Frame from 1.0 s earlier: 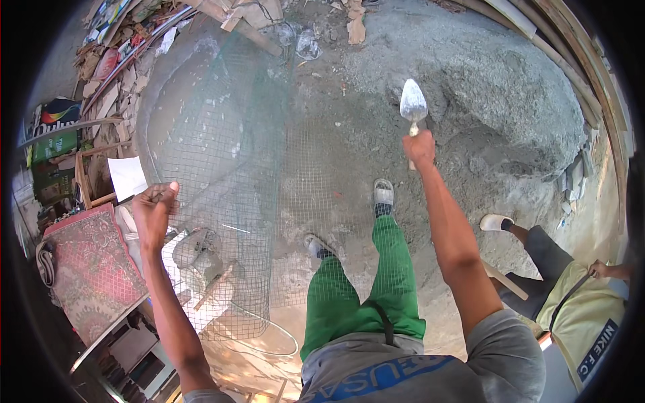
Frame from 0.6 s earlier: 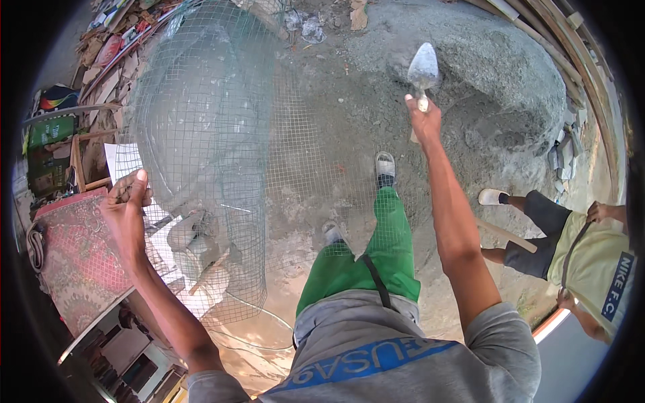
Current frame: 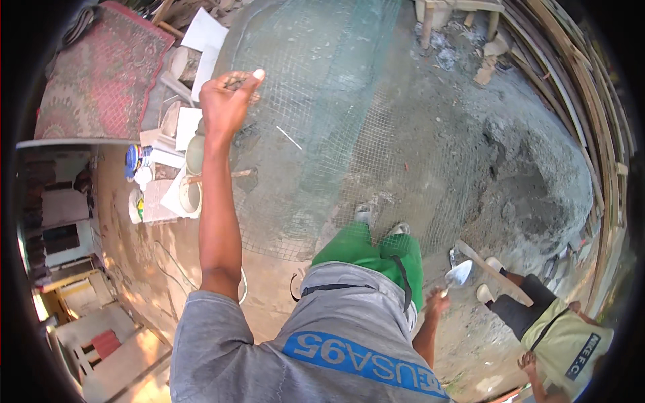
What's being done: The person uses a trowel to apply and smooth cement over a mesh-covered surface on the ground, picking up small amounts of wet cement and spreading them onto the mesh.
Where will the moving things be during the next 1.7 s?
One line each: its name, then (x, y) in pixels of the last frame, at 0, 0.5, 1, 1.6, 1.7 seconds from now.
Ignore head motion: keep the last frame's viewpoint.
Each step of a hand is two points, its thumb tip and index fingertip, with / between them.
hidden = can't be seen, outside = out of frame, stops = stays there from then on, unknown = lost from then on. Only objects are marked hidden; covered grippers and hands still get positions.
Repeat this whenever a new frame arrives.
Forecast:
green wire mesh sheet: (322, 126) (299, 68) (240, 136) (237, 154) (235, 151)
metal trowel with pale handle: (456, 276) (451, 279) (443, 290) (396, 246) (394, 245)
left hand: (271, 65)/(264, 73) (255, 100)/(247, 104) (226, 154)/(221, 156) (222, 168)/(217, 170) (221, 168)/(216, 170)
right hand: (443, 287)/(443, 289) (439, 294)/(436, 292) (429, 304)/(428, 301) (381, 270)/(385, 271) (381, 271)/(385, 270)

